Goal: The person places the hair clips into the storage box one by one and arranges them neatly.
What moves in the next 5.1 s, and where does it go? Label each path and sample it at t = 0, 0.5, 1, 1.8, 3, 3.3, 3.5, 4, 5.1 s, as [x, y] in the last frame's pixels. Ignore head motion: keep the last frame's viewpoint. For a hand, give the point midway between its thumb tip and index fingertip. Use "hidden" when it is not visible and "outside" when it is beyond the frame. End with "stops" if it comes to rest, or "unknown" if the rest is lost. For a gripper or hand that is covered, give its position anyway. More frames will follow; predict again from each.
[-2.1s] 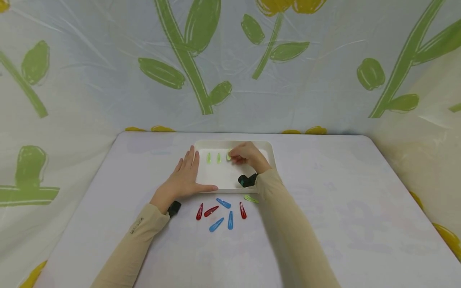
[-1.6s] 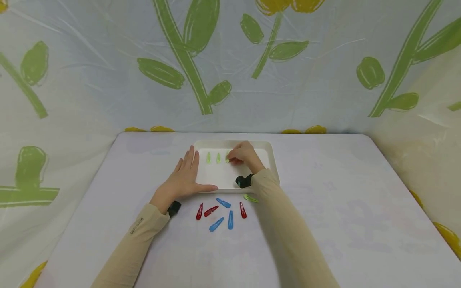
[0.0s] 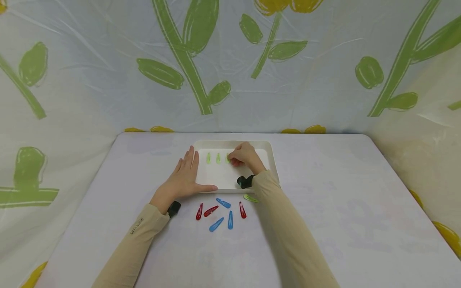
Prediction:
right hand: [231, 160] [231, 160] [230, 156] [233, 158] [245, 195] [253, 207] [253, 207] [257, 209] [257, 205]

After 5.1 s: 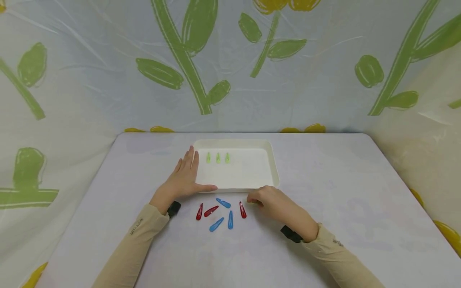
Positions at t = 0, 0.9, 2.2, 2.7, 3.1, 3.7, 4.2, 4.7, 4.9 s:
light green hair clip: hidden [253, 207] [250, 196] [250, 176] [249, 163] [245, 149] [242, 137] [240, 144] [238, 148]
right hand: [256, 205] [253, 212] [253, 200] [251, 182] [247, 169] [244, 153] [242, 138] [240, 140] [238, 144]

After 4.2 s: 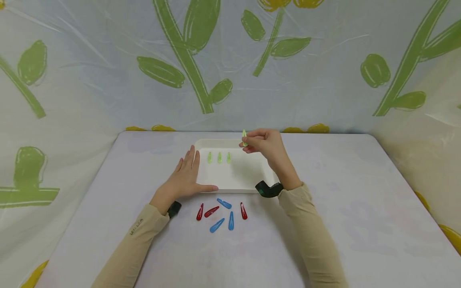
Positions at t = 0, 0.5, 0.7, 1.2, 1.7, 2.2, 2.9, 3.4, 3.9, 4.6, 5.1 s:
light green hair clip: [244, 138] [241, 144] [240, 148] [240, 151] [239, 155] stops
right hand: [244, 138] [242, 140] [240, 144] [240, 150] [240, 155] [240, 158] [240, 160] [240, 159] [241, 159] [243, 154] [246, 147]

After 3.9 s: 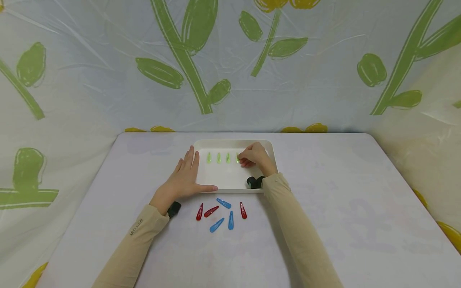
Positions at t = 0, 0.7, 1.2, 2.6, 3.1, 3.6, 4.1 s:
right hand: [240, 159] [242, 154] [245, 147] [242, 195] [243, 211] stops

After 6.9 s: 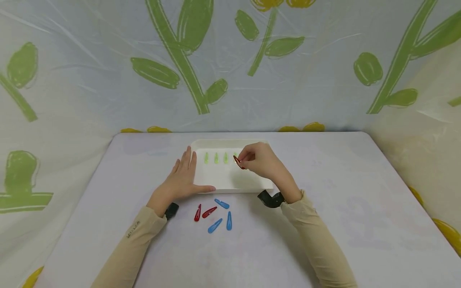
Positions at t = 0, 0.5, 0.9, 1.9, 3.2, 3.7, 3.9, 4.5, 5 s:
red hair clip: [238, 162] [242, 143] [245, 138] [247, 150] [246, 157] stops
right hand: [242, 163] [245, 145] [248, 138] [248, 149] [247, 157] [247, 158] [247, 159] [248, 160] [251, 158]

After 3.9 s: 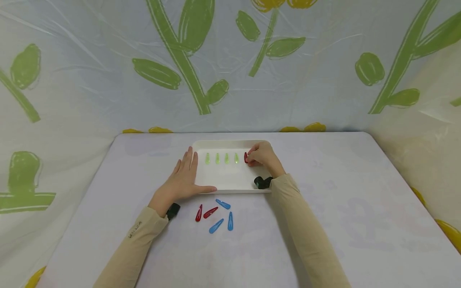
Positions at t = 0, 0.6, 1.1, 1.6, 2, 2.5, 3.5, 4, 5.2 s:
red hair clip: [210, 212] [210, 212] [210, 212] [210, 212] [210, 212] [210, 212] [210, 212] [206, 216] [213, 187]
right hand: [249, 159] [249, 160] [253, 158] [253, 154] [244, 159] [225, 176] [208, 217] [210, 219] [219, 198]

